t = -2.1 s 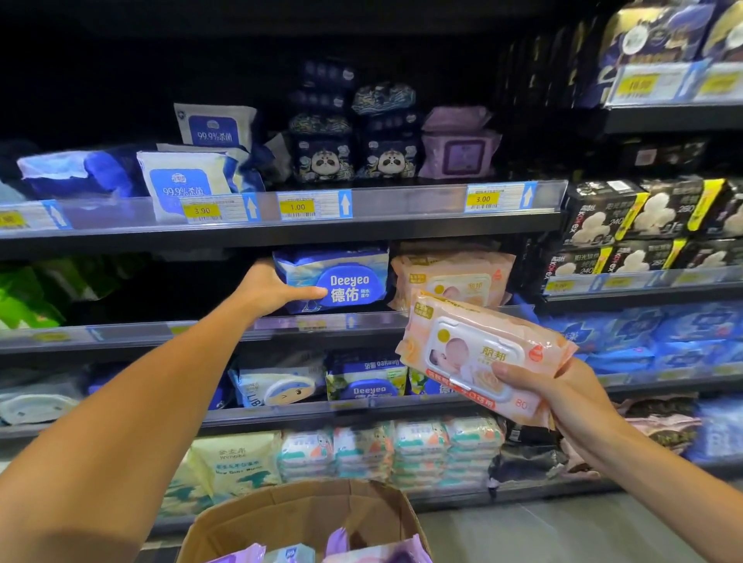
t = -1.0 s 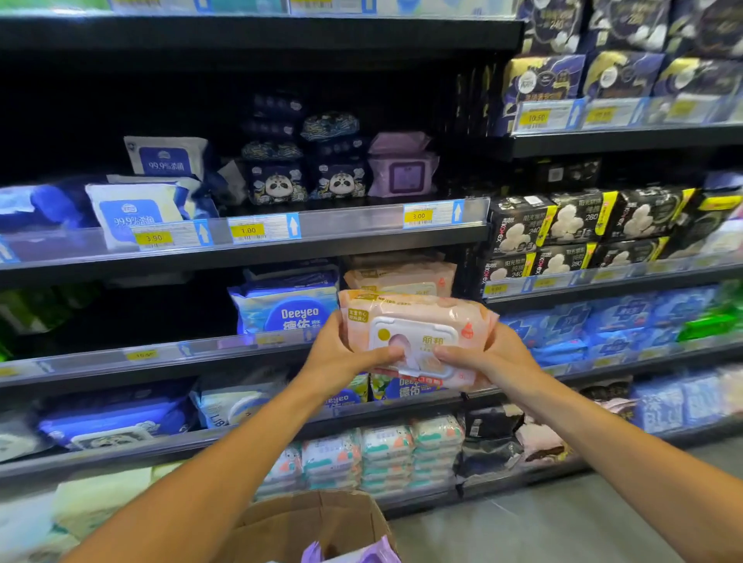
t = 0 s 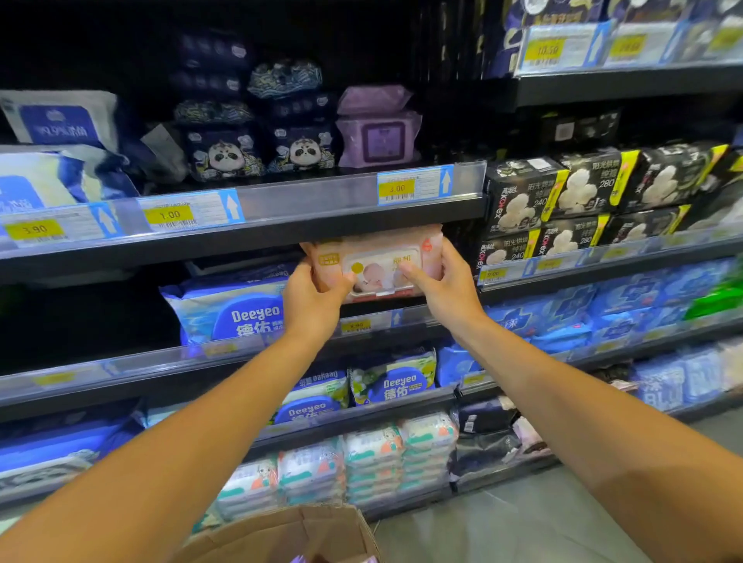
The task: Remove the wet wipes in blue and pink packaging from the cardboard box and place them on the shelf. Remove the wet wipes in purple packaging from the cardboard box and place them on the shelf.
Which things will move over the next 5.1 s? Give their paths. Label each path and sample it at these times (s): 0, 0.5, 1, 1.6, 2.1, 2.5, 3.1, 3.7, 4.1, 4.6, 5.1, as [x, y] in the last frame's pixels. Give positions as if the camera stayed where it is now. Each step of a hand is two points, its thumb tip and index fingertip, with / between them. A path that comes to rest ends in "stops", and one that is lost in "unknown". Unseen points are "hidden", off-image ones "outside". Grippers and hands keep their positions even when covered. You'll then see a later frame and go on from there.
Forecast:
peach-pink baby wipes pack: [377, 265] [378, 287] stops
purple wet wipes pack: outside outside outside outside outside outside outside outside [376, 546] [500, 290] [417, 109]
purple wet wipes pack: hidden hidden hidden outside outside outside outside outside outside [277, 386] [243, 90]
left hand: [350, 276]/[331, 262] [348, 315]/[334, 296] [275, 359]/[260, 296] [258, 406]/[258, 349] outside/[189, 505] outside outside outside outside [271, 444]/[241, 325] [237, 179]/[209, 62]
right hand: [402, 264]/[412, 249] [402, 298]/[439, 265] [368, 342]/[361, 298] [375, 365]/[373, 315] [347, 528]/[332, 472] outside outside outside outside/[393, 517] [498, 358]/[541, 251] [425, 155]/[444, 64]

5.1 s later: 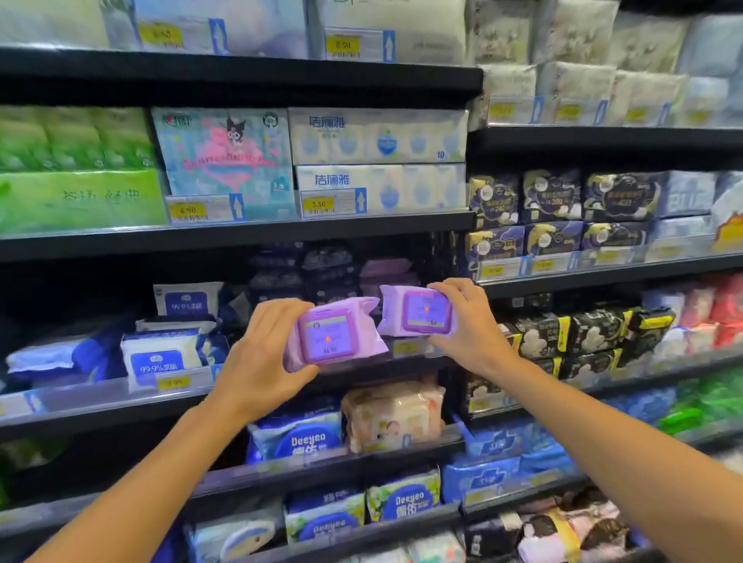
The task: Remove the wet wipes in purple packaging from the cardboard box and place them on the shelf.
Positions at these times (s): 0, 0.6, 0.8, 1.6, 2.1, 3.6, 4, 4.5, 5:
purple wet wipes pack: [418, 311] [390, 304] [393, 311] [394, 300] [395, 293] hidden hidden hidden hidden
purple wet wipes pack: [333, 334] [318, 302] [323, 307] [403, 310] [405, 316] hidden hidden hidden hidden
left hand: [318, 367]/[312, 310] [309, 325]/[305, 279] [313, 329]/[309, 283] [405, 313]/[395, 293] [380, 331]/[384, 323] outside outside outside outside
right hand: [424, 339]/[432, 289] [398, 328]/[399, 282] [405, 318]/[402, 294] [425, 314]/[431, 292] [425, 325]/[425, 328] outside outside outside outside

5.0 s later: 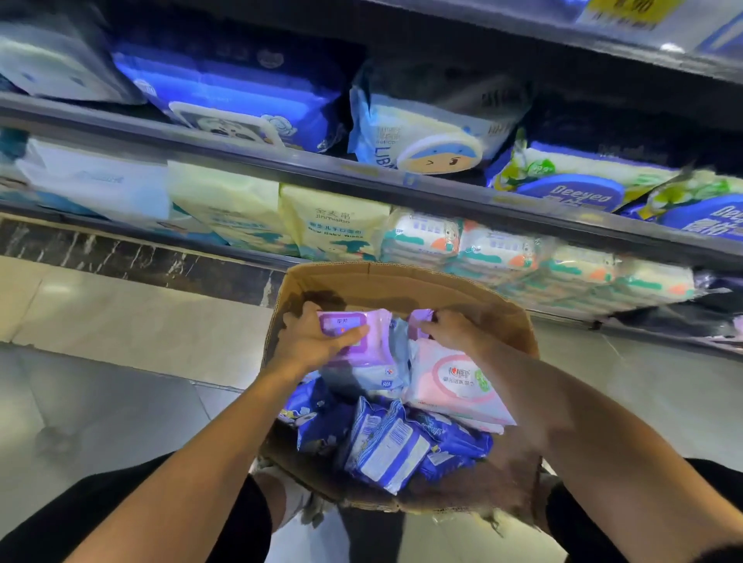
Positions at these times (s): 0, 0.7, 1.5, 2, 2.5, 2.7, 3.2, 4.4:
purple wet wipes pack: [354, 337] [356, 333] [596, 326] hidden hidden hidden hidden hidden
purple wet wipes pack: [420, 322] [432, 322] outside hidden hidden hidden hidden hidden
left hand: [367, 331]/[326, 319] [366, 336]/[320, 305] [543, 324]/[488, 243] unknown
right hand: [419, 325]/[429, 338] [419, 324]/[437, 325] outside unknown

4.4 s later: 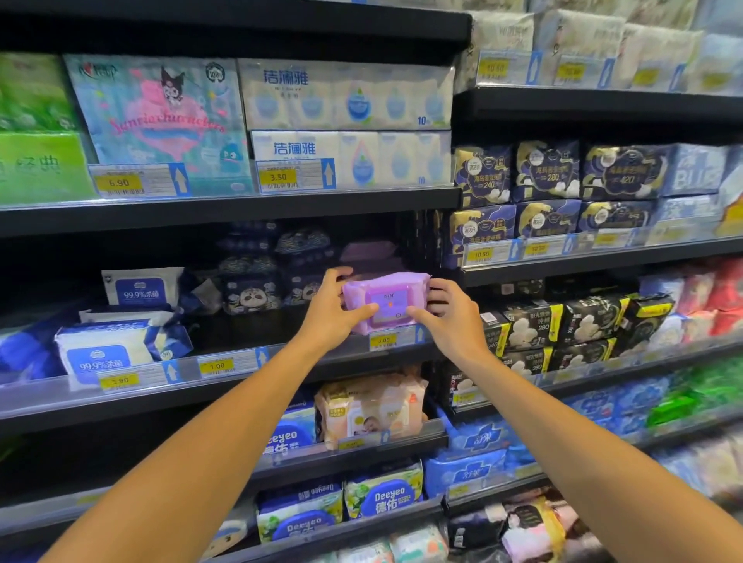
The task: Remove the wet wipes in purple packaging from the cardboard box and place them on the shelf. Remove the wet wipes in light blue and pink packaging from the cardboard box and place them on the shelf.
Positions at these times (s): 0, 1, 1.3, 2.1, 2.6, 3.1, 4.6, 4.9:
purple wet wipes pack: [387, 301] [395, 314] stops
left hand: [376, 308]/[351, 271] [368, 345]/[367, 298] [325, 416]/[334, 367] outside outside outside outside outside
right hand: [407, 309]/[427, 284] [409, 344]/[423, 312] [388, 415]/[388, 365] outside outside outside outside outside

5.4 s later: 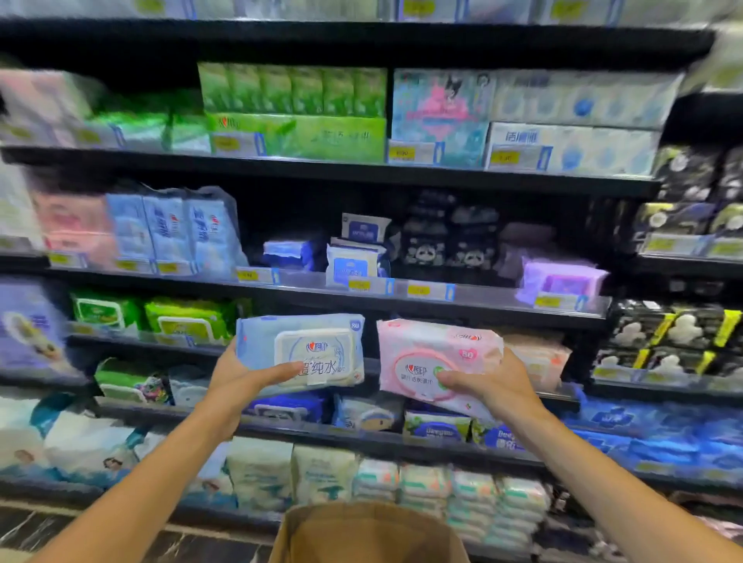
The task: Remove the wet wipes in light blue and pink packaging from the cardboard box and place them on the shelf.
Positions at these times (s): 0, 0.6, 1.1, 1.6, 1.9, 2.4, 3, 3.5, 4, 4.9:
light blue wet wipes pack: [301, 352] [268, 355] [247, 365] [246, 365] [250, 381] [268, 375] [283, 351] [276, 329] [282, 335] [288, 325]
pink wet wipes pack: [439, 364] [380, 352] [350, 335] [351, 328] [352, 336] [357, 337] [365, 333] stops
left hand: [301, 373]/[276, 340] [266, 366]/[244, 338] [246, 373]/[226, 347] [243, 377]/[235, 349] [246, 393]/[237, 362] [263, 387]/[255, 360] [276, 359]/[260, 333] [261, 347]/[237, 312] [266, 344]/[265, 319] [301, 352]/[298, 337]
right hand: [440, 385]/[461, 353] [378, 363]/[395, 345] [350, 339]/[362, 331] [347, 320]/[362, 324] [357, 347]/[376, 346] [380, 342]/[387, 329] [305, 358]/[318, 333] [294, 345]/[316, 321] [306, 350]/[317, 317] [339, 369]/[350, 346]

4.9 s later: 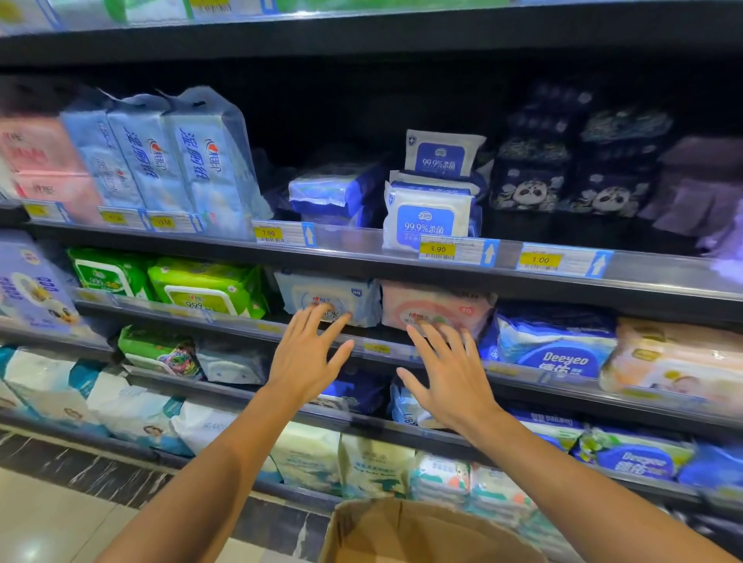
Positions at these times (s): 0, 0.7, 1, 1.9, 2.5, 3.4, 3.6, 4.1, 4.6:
left hand: [348, 339]/[344, 314] [355, 340]/[344, 313] [370, 376]/[367, 334] outside outside outside outside outside outside
right hand: [403, 367]/[416, 330] [406, 356]/[422, 330] [434, 403]/[437, 360] outside outside outside outside outside outside

